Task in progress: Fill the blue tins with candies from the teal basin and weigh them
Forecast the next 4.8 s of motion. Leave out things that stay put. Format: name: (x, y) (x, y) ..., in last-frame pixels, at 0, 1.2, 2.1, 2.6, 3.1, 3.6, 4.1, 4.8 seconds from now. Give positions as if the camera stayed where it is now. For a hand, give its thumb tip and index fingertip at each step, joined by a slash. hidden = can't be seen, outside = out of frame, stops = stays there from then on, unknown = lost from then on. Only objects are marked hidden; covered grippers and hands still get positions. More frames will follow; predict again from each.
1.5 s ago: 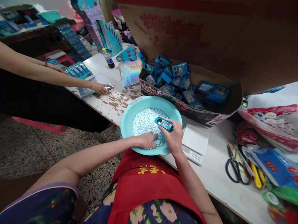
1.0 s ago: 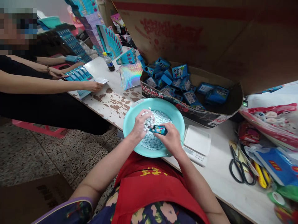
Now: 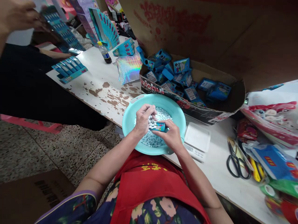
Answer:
blue candy tin: (158, 126) (160, 125) (165, 125) (170, 125) (205, 135) stops
left hand: (155, 105)/(154, 111) (160, 104)/(158, 110) (156, 106)/(154, 106) (153, 104)/(154, 106) (157, 128)/(157, 125) (156, 133)/(155, 127) (155, 134)/(156, 129) (155, 127)/(154, 125)
right hand: (153, 129)/(157, 123) (157, 129)/(162, 122) (162, 129)/(166, 120) (169, 128)/(174, 119) (205, 135)/(213, 130) (242, 154)/(239, 153) (230, 147)/(229, 146) (204, 140)/(215, 133)

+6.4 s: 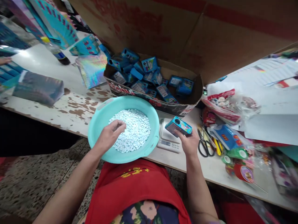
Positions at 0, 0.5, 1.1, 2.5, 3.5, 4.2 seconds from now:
left hand: (127, 125)/(125, 127) (129, 132)/(127, 132) (130, 135)/(130, 133) (133, 147)/(135, 148) (169, 125)/(169, 126) (180, 122)/(181, 126)
right hand: (175, 130)/(180, 126) (202, 137)/(203, 135) (193, 140)/(196, 138) (185, 135)/(188, 130) (189, 139)/(191, 135) (195, 145)/(196, 142)

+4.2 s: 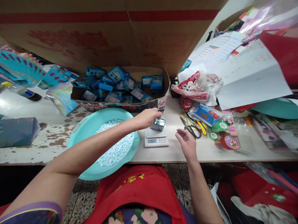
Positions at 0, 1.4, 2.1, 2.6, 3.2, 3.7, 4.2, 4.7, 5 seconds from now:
blue candy tin: (158, 124) (47, 111) outside outside outside hidden hidden hidden hidden
blue candy tin: (116, 74) (116, 74) (116, 74) (140, 77) (123, 134) (118, 135) (110, 143) (111, 140) (110, 139)
handful of white candies: hidden hidden hidden hidden hidden (98, 140) (90, 141) (91, 141) (94, 138)
left hand: (154, 117)/(158, 120) (51, 115)/(50, 122) (83, 132)/(87, 130) (113, 148)/(112, 139) (119, 160)/(120, 156) (104, 138)/(103, 142) (82, 126)/(88, 131) (84, 122)/(91, 131) (88, 122)/(95, 130)
right hand: (176, 133)/(178, 130) (153, 101)/(155, 94) (119, 84)/(121, 85) (133, 80)/(137, 71) (120, 137)/(126, 129) (115, 140)/(118, 131) (107, 148)/(107, 139) (106, 146)/(108, 137) (107, 146)/(108, 137)

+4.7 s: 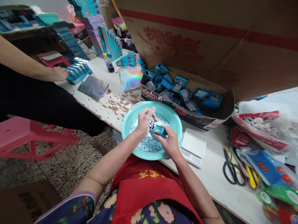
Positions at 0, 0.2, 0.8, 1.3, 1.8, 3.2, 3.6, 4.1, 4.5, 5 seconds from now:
blue candy tin: (157, 130) (157, 129) (166, 127) (167, 128) (162, 130) (158, 133) (159, 131) (159, 130) (165, 132) (166, 129)
handful of white candies: (151, 123) (153, 122) hidden hidden (144, 127) (154, 127) stops
left hand: (155, 107)/(153, 116) (157, 108)/(155, 116) (151, 123)/(148, 121) (165, 150)/(164, 145) (148, 116)/(146, 120) (157, 110)/(155, 116) (158, 110)/(157, 115) (158, 113)/(157, 118) (156, 119)/(158, 111) (152, 147)/(155, 147)
right hand: (154, 134)/(158, 127) (155, 133)/(158, 127) (164, 132)/(167, 125) (166, 130)/(170, 125) (160, 133)/(163, 127) (156, 135)/(159, 129) (157, 135)/(159, 128) (158, 135)/(160, 128) (162, 135)/(166, 127) (166, 133)/(170, 125)

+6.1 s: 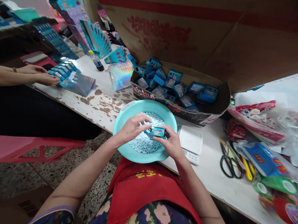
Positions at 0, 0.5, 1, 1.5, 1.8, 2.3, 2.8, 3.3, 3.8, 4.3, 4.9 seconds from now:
blue candy tin: (156, 131) (163, 133) (199, 137) (197, 137) (197, 137) (198, 138) (190, 136) (151, 112) (107, 92) (82, 85) (82, 85)
blue candy tin: (180, 90) (180, 90) (180, 90) (180, 90) (180, 90) (180, 90) (180, 90) (180, 90) (179, 87) (193, 86) (172, 126)
left hand: (151, 125)/(152, 125) (152, 124)/(155, 121) (145, 136)/(145, 135) (145, 141)/(145, 136) (144, 147)/(148, 142) (143, 144)/(143, 148) (172, 129)/(174, 131) (147, 116)/(144, 105) (109, 95)/(100, 92) (145, 121)/(143, 115) unknown
right hand: (154, 137)/(157, 128) (165, 138)/(169, 128) (200, 138)/(207, 135) (231, 153)/(232, 152) (227, 156)/(229, 155) (208, 148)/(214, 144) (187, 142)/(191, 134) (170, 117)/(173, 105) (178, 78)/(184, 79) (186, 87)/(189, 85) (163, 128)/(177, 122)

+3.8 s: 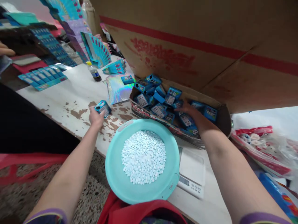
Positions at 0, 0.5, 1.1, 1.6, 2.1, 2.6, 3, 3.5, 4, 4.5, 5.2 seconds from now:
blue candy tin: (102, 109) (74, 111) stops
blue candy tin: (179, 106) (196, 112) (175, 153) (170, 151) (153, 160) (149, 160) (150, 160) (160, 157) (161, 154) (154, 159) (152, 160)
handful of white candies: hidden hidden hidden hidden (133, 158) (142, 160) (142, 163) (140, 161) (137, 160) (135, 159) (143, 161)
left hand: (105, 111)/(95, 108) (143, 145)/(142, 136) unknown
right hand: (179, 98)/(184, 100) (190, 114)/(192, 110) (166, 161)/(181, 151) (156, 161)/(177, 147) (150, 170)/(155, 161) (148, 169)/(152, 163) (147, 170)/(152, 165) (156, 166)/(161, 158) (159, 162)/(164, 155) (154, 168)/(157, 159) (148, 170)/(152, 163)

